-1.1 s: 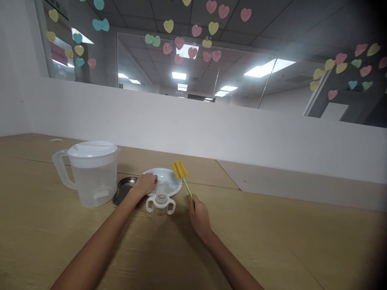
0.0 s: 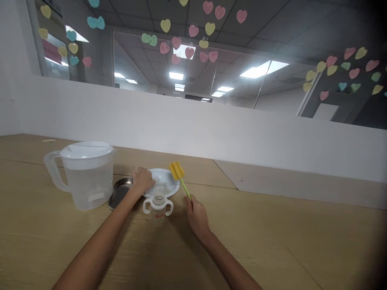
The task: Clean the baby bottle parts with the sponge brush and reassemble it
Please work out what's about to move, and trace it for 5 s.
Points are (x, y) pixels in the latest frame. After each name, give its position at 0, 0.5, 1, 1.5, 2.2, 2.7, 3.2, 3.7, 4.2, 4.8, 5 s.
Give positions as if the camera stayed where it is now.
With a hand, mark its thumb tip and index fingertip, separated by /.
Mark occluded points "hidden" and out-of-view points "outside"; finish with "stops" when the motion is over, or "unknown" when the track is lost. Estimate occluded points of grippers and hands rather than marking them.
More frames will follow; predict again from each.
yellow sponge brush with green handle: (182, 181) (182, 180) (181, 182) (181, 180) (174, 186) (177, 184) (177, 184) (176, 185) (176, 185) stops
bottle straw with white weight and disc: hidden (161, 168) (164, 167) (163, 168) (162, 169) (160, 167) (157, 165) (136, 173) (130, 182) (124, 191) hidden
clear dome bottle cap: (161, 185) (161, 185) (161, 185) (161, 185) (161, 185) (161, 185) (161, 185) (161, 185) (161, 185) (159, 182) (158, 164)
left hand: (152, 180)/(151, 182) (160, 166)/(165, 168) (166, 165)/(167, 167) (166, 162)/(166, 170) (168, 161)/(165, 160) (167, 161)/(165, 161) (164, 159)/(160, 157) (144, 164)/(140, 160) unknown
right hand: (188, 197)/(186, 205) (187, 197)/(183, 201) (186, 197)/(181, 202) (188, 197)/(184, 202) (186, 200)/(183, 197) (187, 199)/(184, 199) (189, 199)/(186, 195) stops

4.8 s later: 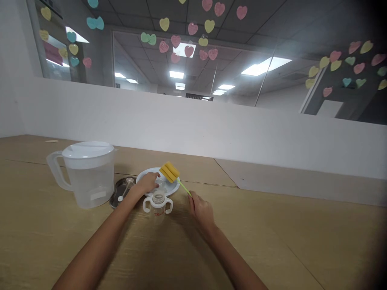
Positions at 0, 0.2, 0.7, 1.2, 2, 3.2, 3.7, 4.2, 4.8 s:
yellow sponge brush with green handle: (179, 181) (179, 182) (181, 181) (178, 184) (179, 181) (177, 185) (177, 184) (177, 188) (186, 178)
clear dome bottle cap: (159, 181) (158, 163) (164, 163) (166, 168) (131, 184) hidden (130, 188) stops
white screw ring: (152, 182) (152, 182) (152, 182) (152, 182) (152, 182) (158, 156) (160, 161) (165, 172) (158, 163)
left hand: (159, 184)/(160, 176) (158, 164)/(159, 157) (166, 162)/(166, 157) (164, 169)/(167, 159) (132, 185)/(135, 177) (160, 164)/(160, 162) (163, 163)/(158, 163) (164, 179)/(169, 170) (162, 170)/(160, 159)
right hand: (190, 196)/(189, 196) (189, 197)/(188, 195) (189, 197)/(188, 197) (187, 198)/(183, 201) (188, 196)/(184, 201) (186, 198)/(184, 204) (186, 198)/(185, 204) (186, 201)/(181, 203) (189, 194)/(186, 199)

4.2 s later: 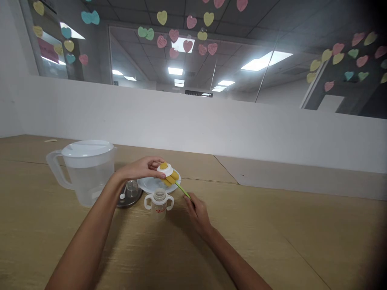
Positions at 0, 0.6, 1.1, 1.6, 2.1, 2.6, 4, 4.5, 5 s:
yellow sponge brush with green handle: (178, 185) (187, 175) (190, 174) (189, 176) (187, 175) (179, 182) (179, 180) (183, 179) (183, 179)
white screw ring: (165, 169) (158, 161) (137, 176) (133, 193) stops
clear silicone nipple: hidden (162, 185) (162, 185) (162, 185) (161, 185) (161, 164) (156, 164) (141, 180) (128, 194)
left hand: (165, 176)/(170, 167) (162, 167)/(160, 157) (134, 183)/(138, 175) unknown
right hand: (187, 197)/(182, 200) (190, 191)/(187, 196) (194, 188)/(191, 194) (193, 189)/(190, 196) (192, 190)/(189, 196) (185, 194)/(185, 202) (188, 193)/(186, 199) stops

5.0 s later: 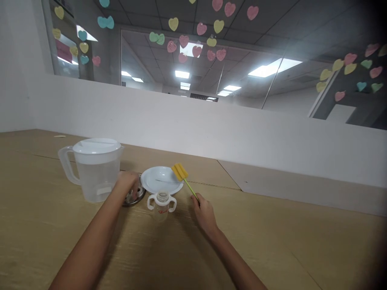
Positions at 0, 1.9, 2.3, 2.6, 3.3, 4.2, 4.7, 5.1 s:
yellow sponge brush with green handle: (186, 181) (185, 182) (184, 182) (184, 182) (184, 182) (191, 177) (200, 172) (181, 182)
baby bottle with white handles: (161, 204) (161, 204) (161, 204) (161, 204) (161, 204) (174, 168) (174, 164) (160, 166)
white screw ring: (137, 193) (130, 198) (130, 197) (131, 193) (136, 193) stops
left hand: (136, 196)/(135, 189) (131, 196)/(132, 190) (130, 196)/(130, 192) (131, 190)/(132, 188) (160, 187)/(163, 180) (180, 179)/(183, 162) (183, 173)/(182, 158) (165, 169)/(172, 160)
right hand: (194, 196)/(192, 202) (193, 196)/(192, 203) (193, 197)/(192, 203) (193, 197)/(192, 204) (193, 196)/(191, 203) (193, 191)/(185, 190) (200, 188)/(193, 184) (190, 197)/(186, 200)

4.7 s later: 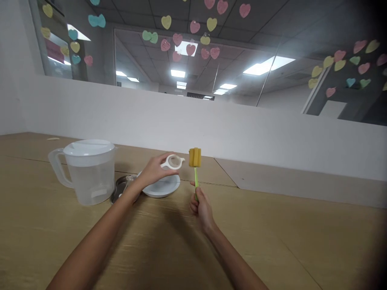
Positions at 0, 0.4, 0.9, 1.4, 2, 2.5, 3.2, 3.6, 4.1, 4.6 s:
yellow sponge brush with green handle: (196, 171) (178, 182) (180, 191) (177, 189) (178, 180) (189, 188) (186, 199) (182, 200) stops
baby bottle with white handles: (170, 164) (156, 165) (166, 183) (163, 182) (155, 168) (152, 167) (170, 203) (165, 209) (164, 206) (164, 206)
left hand: (178, 172)/(177, 157) (161, 169)/(167, 159) (170, 189)/(179, 180) (167, 192)/(173, 183) (158, 172)/(165, 164) (157, 170)/(160, 161) (176, 210)/(182, 190) (169, 196)/(173, 180) unknown
right hand: (195, 187)/(189, 183) (186, 196)/(183, 199) (191, 199)/(186, 195) (195, 200)/(187, 192) (198, 190)/(198, 200) (201, 192)/(197, 200) (191, 207)/(191, 213) (191, 185)/(194, 193) (179, 182)/(176, 180) (160, 182)/(157, 182)

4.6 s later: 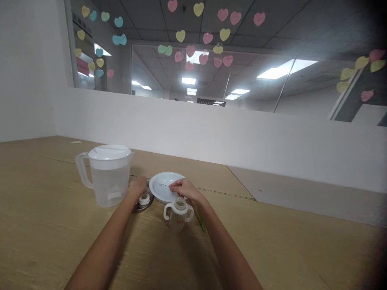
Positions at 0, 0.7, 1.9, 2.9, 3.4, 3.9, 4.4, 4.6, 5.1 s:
bottle straw with white weight and disc: hidden (171, 170) (178, 174) (176, 172) (177, 172) (177, 171) (177, 176) stops
thin wire straw brush: (170, 187) (199, 167) (193, 171) (185, 171) (184, 170) (181, 167) (184, 165) stops
left hand: (147, 186)/(145, 185) (172, 168)/(175, 168) (180, 170)/(179, 176) (180, 168)/(183, 171) (180, 167)/(183, 168) (181, 169)/(185, 169) (181, 174)/(184, 177) stops
right hand: (172, 189)/(169, 189) (221, 163)/(212, 165) (201, 170)/(196, 170) (191, 172)/(186, 174) (186, 172)/(182, 173) (182, 168)/(181, 166) (185, 164)/(182, 163) (184, 167)/(182, 169) (189, 167)/(186, 172)

